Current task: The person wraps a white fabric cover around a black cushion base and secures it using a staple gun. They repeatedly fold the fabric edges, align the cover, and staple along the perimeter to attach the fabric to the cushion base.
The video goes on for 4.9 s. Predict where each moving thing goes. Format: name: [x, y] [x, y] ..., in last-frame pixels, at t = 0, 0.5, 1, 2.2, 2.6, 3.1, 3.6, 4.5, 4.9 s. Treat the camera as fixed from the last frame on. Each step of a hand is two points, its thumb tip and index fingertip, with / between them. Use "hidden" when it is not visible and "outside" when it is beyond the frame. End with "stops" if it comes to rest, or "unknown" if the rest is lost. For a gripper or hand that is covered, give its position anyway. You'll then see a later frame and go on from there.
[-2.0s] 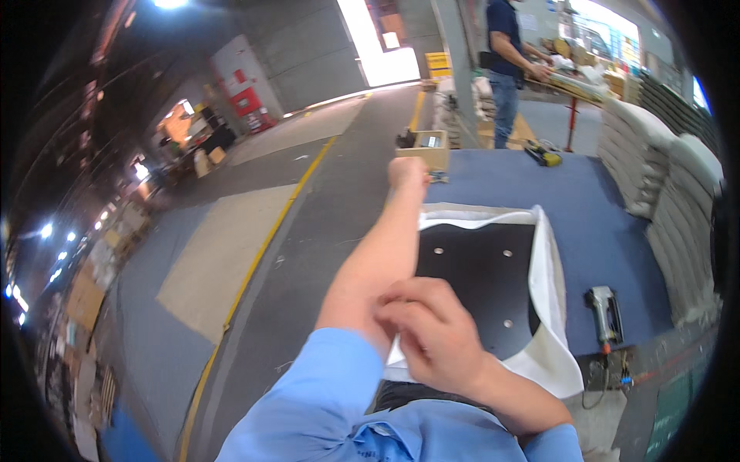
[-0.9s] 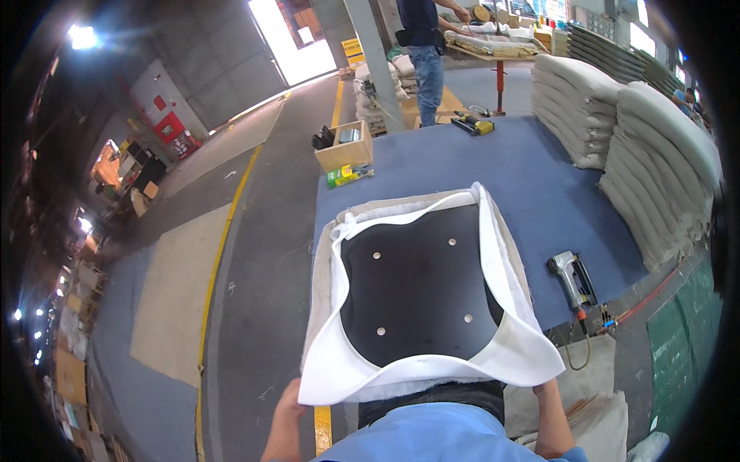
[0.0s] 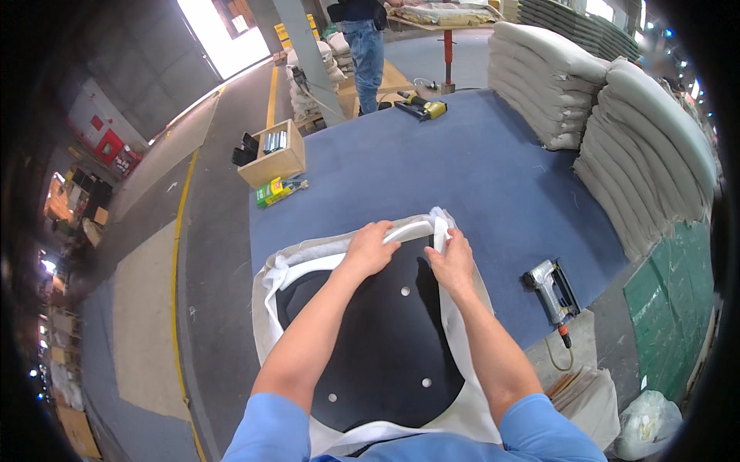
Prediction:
black cushion base with white fabric cover: [368, 341] [375, 326] [377, 324] [372, 337] [368, 336] [368, 338] [365, 338] [389, 337] [388, 337]
silver pneumatic staple gun: [550, 292] [550, 292] [550, 292] [552, 288] [548, 282] [463, 239] [489, 243] [534, 297] [534, 297]
left hand: [393, 243]/[388, 226] [417, 231]/[424, 221] [426, 234]/[431, 231] [437, 262]/[435, 243] [438, 263]/[437, 245] [438, 263]/[437, 247] [433, 262]/[435, 246] [429, 222]/[435, 213] [430, 243]/[429, 237]
right hand: [434, 249]/[451, 232] [453, 239]/[454, 232] [449, 239]/[451, 234] [548, 307]/[556, 299] [547, 290]/[557, 267] [455, 250]/[459, 244] [481, 254]/[482, 229] [453, 240]/[456, 222] [450, 229]/[441, 235]

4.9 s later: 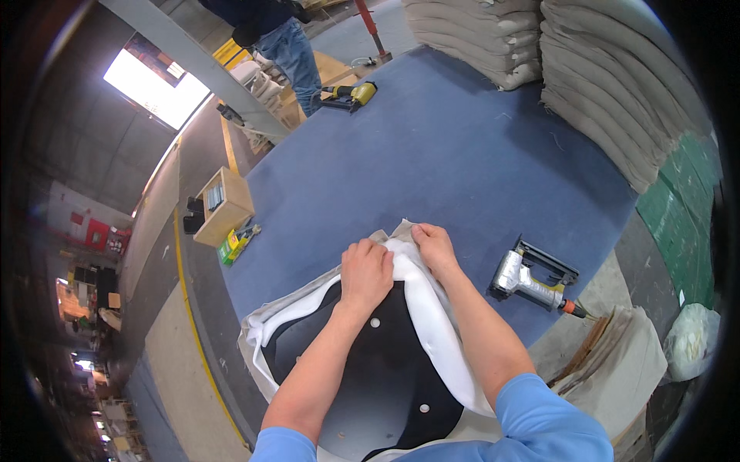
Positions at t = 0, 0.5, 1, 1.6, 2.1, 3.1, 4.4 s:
left hand: [390, 256]/[387, 249] [396, 255]/[386, 240] [366, 223]/[362, 216] [383, 229]/[386, 236] stops
right hand: [413, 226]/[408, 234] [419, 222]/[415, 227] [396, 223]/[394, 228] [394, 221]/[393, 227] [394, 229]/[390, 229] [397, 231]/[389, 233] [387, 234]/[389, 236]

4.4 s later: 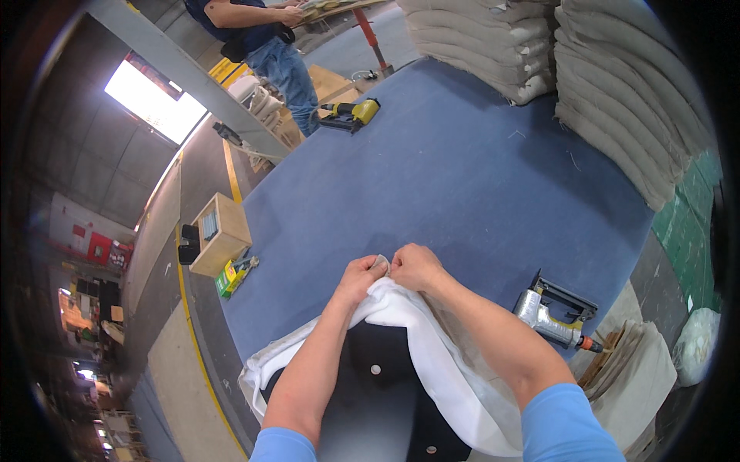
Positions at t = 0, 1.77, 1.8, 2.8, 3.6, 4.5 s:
left hand: [388, 262]/[391, 269] [402, 267]/[388, 271] [403, 269]/[389, 272] [386, 279]/[388, 274] [380, 287]/[386, 283] [382, 291]/[389, 286]
right hand: [395, 270]/[396, 272] [403, 272]/[399, 261] [404, 272]/[400, 261] [400, 278]/[400, 272] [402, 291]/[399, 286] [403, 293]/[406, 291]

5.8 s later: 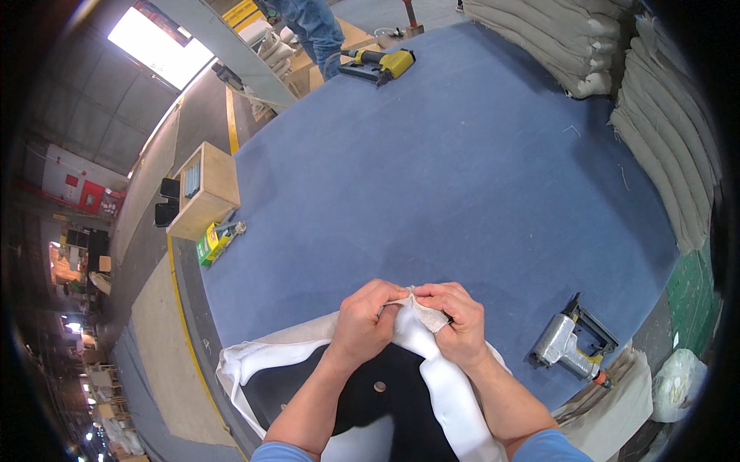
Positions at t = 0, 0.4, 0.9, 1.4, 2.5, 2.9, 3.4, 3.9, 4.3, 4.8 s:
silver pneumatic staple gun: [572, 341] [572, 341] [572, 341] [572, 341] [572, 341] [572, 341] [572, 341] [575, 332] [523, 276] [465, 271]
left hand: [393, 303]/[404, 293] [392, 299]/[401, 294] [394, 299]/[406, 289] [394, 299]/[406, 289] [390, 303]/[402, 304] [402, 288]/[413, 288] [413, 289]/[412, 289] [422, 299]/[420, 287] [425, 300]/[423, 283] [428, 301]/[425, 281]
right hand: [421, 311]/[420, 300] [422, 309]/[418, 298] [425, 312]/[418, 300] [427, 313]/[417, 300] [428, 324]/[415, 315] [425, 326]/[410, 318] [420, 352]/[402, 340] [567, 358]/[575, 339] [520, 305]/[482, 263] [482, 284]/[419, 283]

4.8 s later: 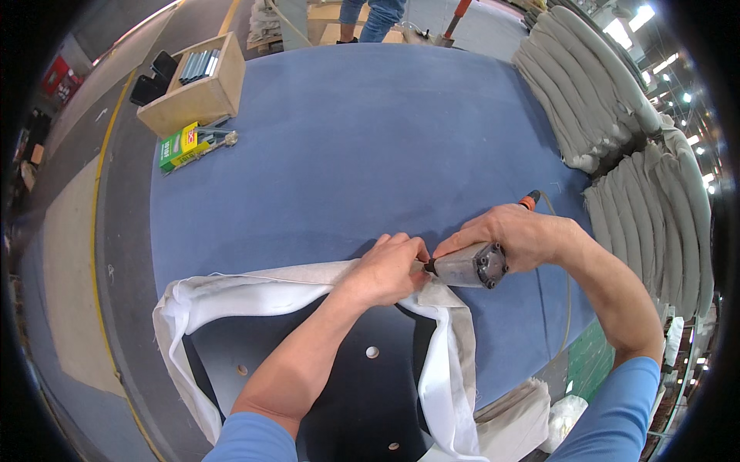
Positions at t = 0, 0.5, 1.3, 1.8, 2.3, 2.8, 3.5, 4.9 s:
black cushion base with white fabric cover: [321, 394] [320, 393] [314, 404] [318, 391] [308, 432] outside hidden hidden
silver pneumatic staple gun: [476, 256] [471, 255] [518, 289] [536, 344] stops
left hand: [425, 276]/[421, 258] [425, 276]/[422, 255] [427, 256]/[420, 229] [174, 328]/[165, 316] [114, 358]/[119, 354] unknown
right hand: [491, 271]/[440, 255] [484, 267]/[438, 256] [524, 300]/[524, 261] [432, 323]/[433, 305] [435, 346]/[446, 314] [461, 339]/[470, 298] unknown

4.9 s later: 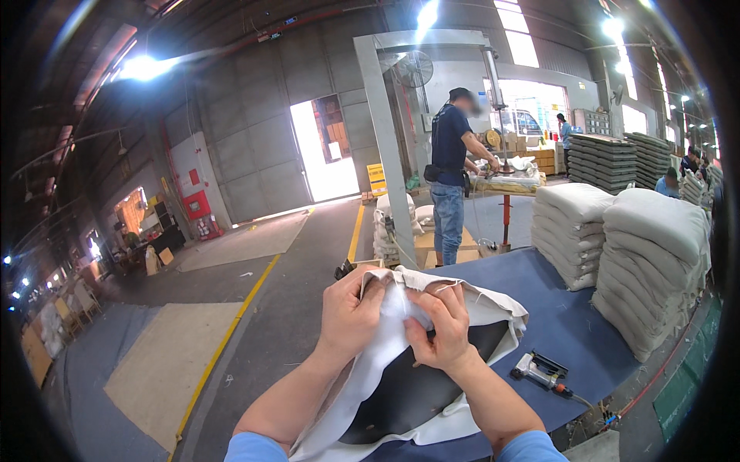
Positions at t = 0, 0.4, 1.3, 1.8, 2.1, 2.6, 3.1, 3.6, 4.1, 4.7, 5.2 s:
black cushion base with white fabric cover: [414, 372] [412, 365] [418, 367] [421, 362] [423, 361] [428, 363] [433, 364] [436, 360] [423, 351] [426, 351] [432, 350]
left hand: [381, 279]/[393, 278] [381, 275]/[389, 270] [388, 274]/[393, 273] [384, 269]/[391, 268] [385, 270]/[392, 268] [391, 267]/[396, 267] [416, 263]/[407, 262] [411, 272]/[411, 267] [404, 274]/[403, 268] [403, 277]/[403, 271] [403, 284]/[407, 273]
right hand: [411, 319]/[411, 295] [439, 302]/[440, 271] [425, 251]/[421, 255] [423, 254]/[418, 256] [417, 265]/[414, 260] [422, 268]/[419, 265] [424, 262]/[419, 258] [425, 271]/[425, 270] [415, 282]/[415, 270] [419, 295]/[417, 272] [419, 289]/[417, 274]

